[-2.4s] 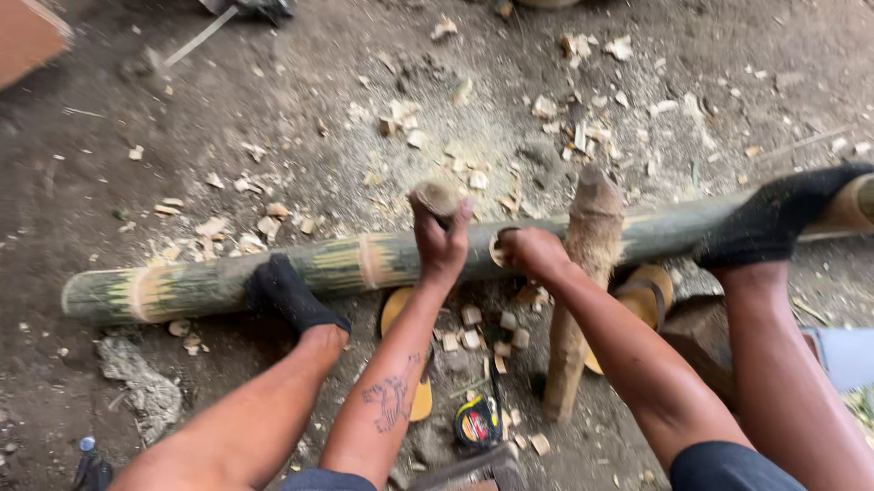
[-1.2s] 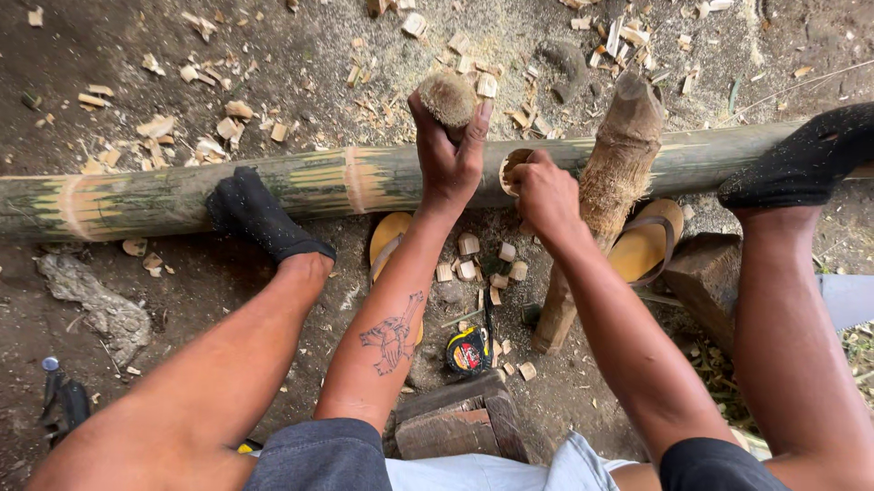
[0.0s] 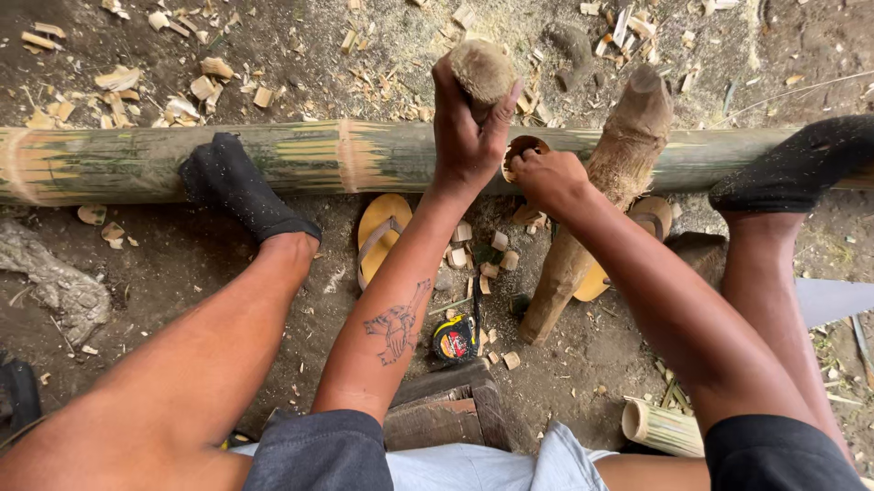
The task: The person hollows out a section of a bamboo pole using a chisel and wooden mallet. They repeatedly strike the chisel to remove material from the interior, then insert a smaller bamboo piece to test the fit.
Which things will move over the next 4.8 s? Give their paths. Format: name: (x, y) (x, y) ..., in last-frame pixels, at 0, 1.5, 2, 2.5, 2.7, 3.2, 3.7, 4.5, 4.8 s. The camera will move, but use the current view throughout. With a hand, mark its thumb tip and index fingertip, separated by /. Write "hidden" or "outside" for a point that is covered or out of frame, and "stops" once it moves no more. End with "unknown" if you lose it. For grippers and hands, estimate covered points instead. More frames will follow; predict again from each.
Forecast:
wooden-handled chisel: (481, 78) (441, 40) (460, 66) (460, 58) (457, 60) (563, 163) (519, 253) stops
short pale green bamboo tube: (665, 428) (665, 428) (665, 428) (665, 428) (665, 428) (665, 428) (665, 428) outside outside
left hand: (511, 85)/(471, 49) (479, 65)/(443, 33) (498, 76)/(457, 38) (495, 76)/(454, 43) (497, 76)/(460, 47) (572, 183)/(553, 143) (633, 261)/(624, 229) outside outside
right hand: (524, 196)/(524, 168) (611, 159)/(612, 148) (525, 204)/(546, 183) (541, 198)/(532, 177) (536, 193)/(531, 185) (589, 242)/(589, 225) (682, 275)/(674, 270) (717, 400)/(724, 432) outside

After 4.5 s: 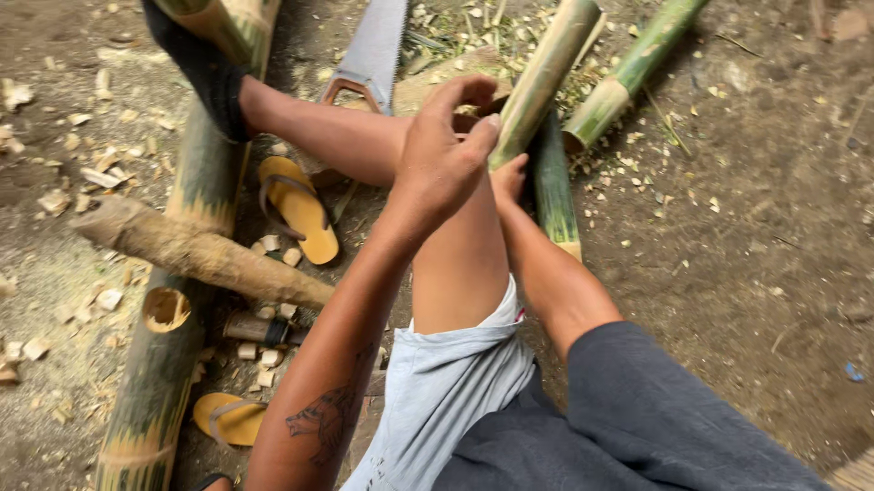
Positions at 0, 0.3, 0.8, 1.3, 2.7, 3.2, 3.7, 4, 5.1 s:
wooden club mallet: (205, 255) (205, 255) (205, 255) (226, 239) outside outside outside outside outside
short pale green bamboo tube: (541, 82) (534, 64) outside outside outside outside outside outside outside
left hand: (489, 118)/(486, 85) (422, 106)/(415, 73) (53, 279)/outside outside outside outside outside outside outside
right hand: (480, 157)/(524, 150) (532, 119)/(579, 67) (218, 348)/(182, 263) (283, 296)/(283, 238) (68, 351)/outside outside outside outside outside

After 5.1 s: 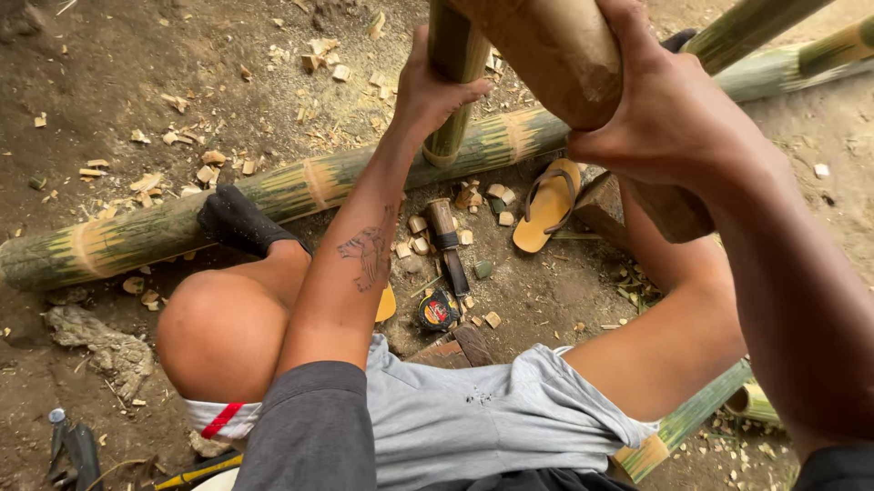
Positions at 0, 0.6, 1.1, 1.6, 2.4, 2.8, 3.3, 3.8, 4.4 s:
wooden club mallet: (567, 68) (576, 71) (587, 60) (580, 149) (551, 263) stops
long bamboo pole with holes: (478, 145) (478, 145) (478, 145) (478, 145) (478, 145) (448, 164) (543, 148) (536, 147) (559, 145)
short pale green bamboo tube: (456, 48) (455, 42) (450, 42) (437, 49) (466, 76) (509, 106) (633, 107) (643, 112) (643, 112)
left hand: (494, 81)/(451, 33) (492, 81)/(447, 34) (491, 83)/(447, 41) (486, 73)/(449, 33) (406, 179)/(372, 99) (317, 241)/(306, 177) (432, 222)/(419, 162) (296, 256)/(276, 194) (321, 253)/(299, 192)
right hand: (580, 145)/(606, 5) (574, 140)/outside (609, 139)/(643, 8) (579, 252)/(617, 203) (444, 118)/(498, 78) (455, 140)/(479, 104) (596, 100)/(638, 70) (554, 123)/(590, 84) (426, 223)/(395, 162)

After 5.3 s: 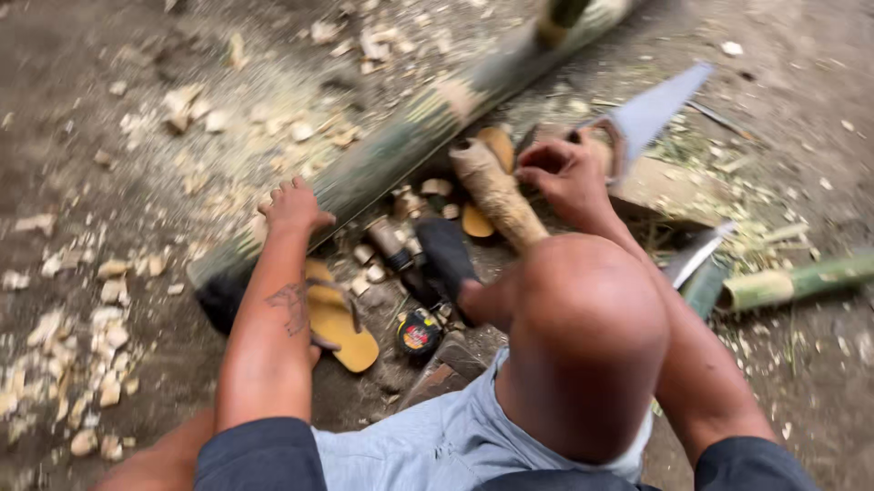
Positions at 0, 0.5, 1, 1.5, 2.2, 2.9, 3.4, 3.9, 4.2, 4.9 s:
wooden club mallet: (500, 198) (500, 198) (500, 198) (500, 198) (500, 198) (500, 198) (500, 198) (483, 211) (486, 251) (587, 198)
long bamboo pole with holes: (498, 75) (479, 55) stops
short green bamboo tube with scratch marks: (802, 282) (802, 282) (802, 282) (802, 282) (768, 303) (564, 137) (416, 100) (306, 37) (342, 43) (361, 63)
dark green split bamboo piece: (703, 289) (703, 289) (658, 281) (663, 298) stops
left hand: (341, 213)/(301, 176) (767, 231)/(765, 203) (623, 297)/(622, 287) (634, 297)/(632, 292) (673, 303)/(658, 298) (632, 140)/(603, 68) (425, 94)/(411, 78) (292, 108)/(269, 98) (267, 101)/(241, 94) (274, 110)/(256, 108)
right hand: (525, 171)/(527, 159) (682, 262)/(677, 256) (608, 320)/(647, 328) (677, 301)/(689, 309) (662, 343)/(646, 347) (569, 254)/(569, 243) (497, 257)/(508, 242) (488, 258)/(519, 235) (501, 229)/(511, 225) (582, 177)/(636, 158)

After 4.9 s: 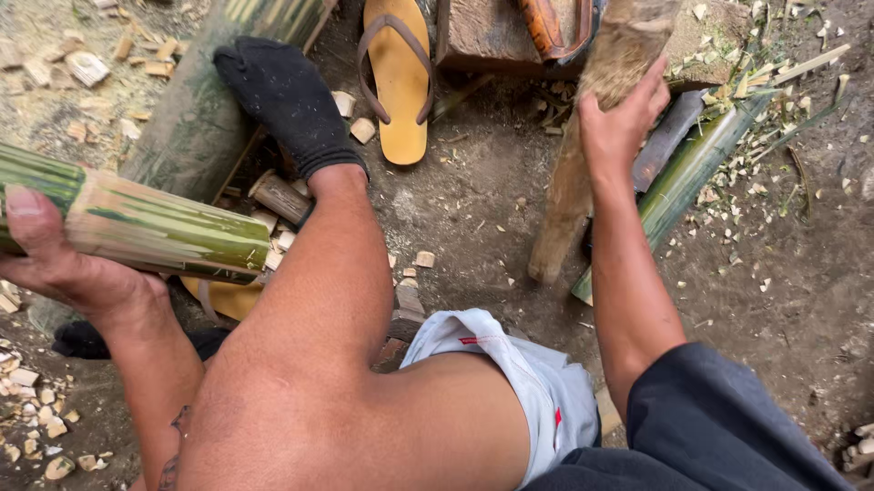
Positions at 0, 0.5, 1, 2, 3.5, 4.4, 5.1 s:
wooden club mallet: (598, 130) (663, 87) stops
short green bamboo tube with scratch marks: (96, 215) (0, 223) outside outside (76, 38) (41, 43) (348, 272)
yellow flip-flop: (399, 75) (406, 65) (385, 140) (456, 251) stops
left hand: (44, 209)/(19, 192) (78, 210)/(17, 189) (97, 239)/(67, 223) (50, 225)/outside (272, 173)/(164, 89) (171, 337)/outside (312, 443)/outside
right hand: (591, 93)/(684, 46) (423, 134)/(448, 91) (430, 203)/(437, 179) (451, 28)/(434, 6) (261, 146)/(236, 85) (252, 146)/(223, 111) (224, 146)/(179, 92)

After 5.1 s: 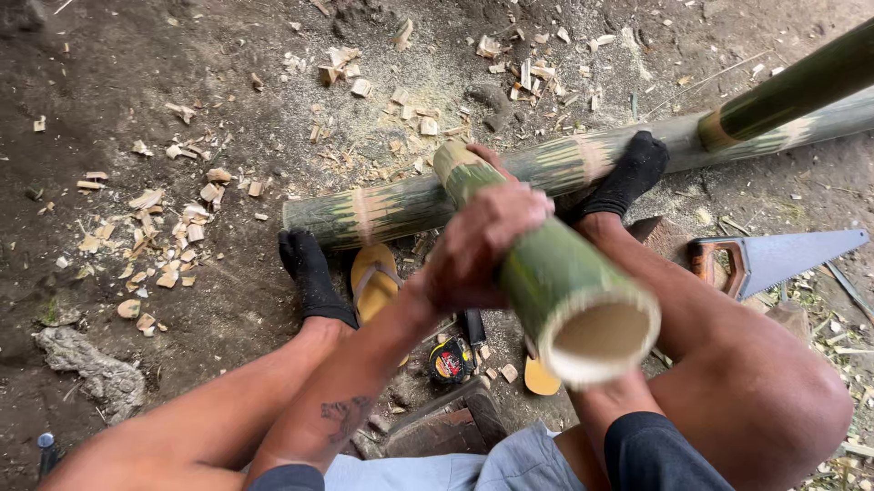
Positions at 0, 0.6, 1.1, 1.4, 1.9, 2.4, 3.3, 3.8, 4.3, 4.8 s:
short green bamboo tube with scratch marks: (546, 266) (490, 62) (466, 74) (464, 80) (398, 89) (410, 81) (421, 128) (413, 118) (441, 90) (458, 85)
left hand: (557, 291)/(537, 211) (468, 103)/(400, 29) (457, 108)/(399, 48) (450, 119)/(381, 44) (441, 137)/(380, 65) (466, 139)/(400, 69) (506, 116)/(462, 70) (502, 106)/(450, 41) (488, 107)/(423, 39) (495, 108)/(439, 43)
right hand: (478, 186)/(485, 153) (403, 213)/(409, 195) (391, 215)/(401, 192) (395, 218)/(406, 193) (415, 214)/(432, 176) (427, 211)/(440, 172) (467, 213)/(468, 196) (459, 209)/(463, 197) (453, 179)/(453, 170) (392, 71)/(383, 75)

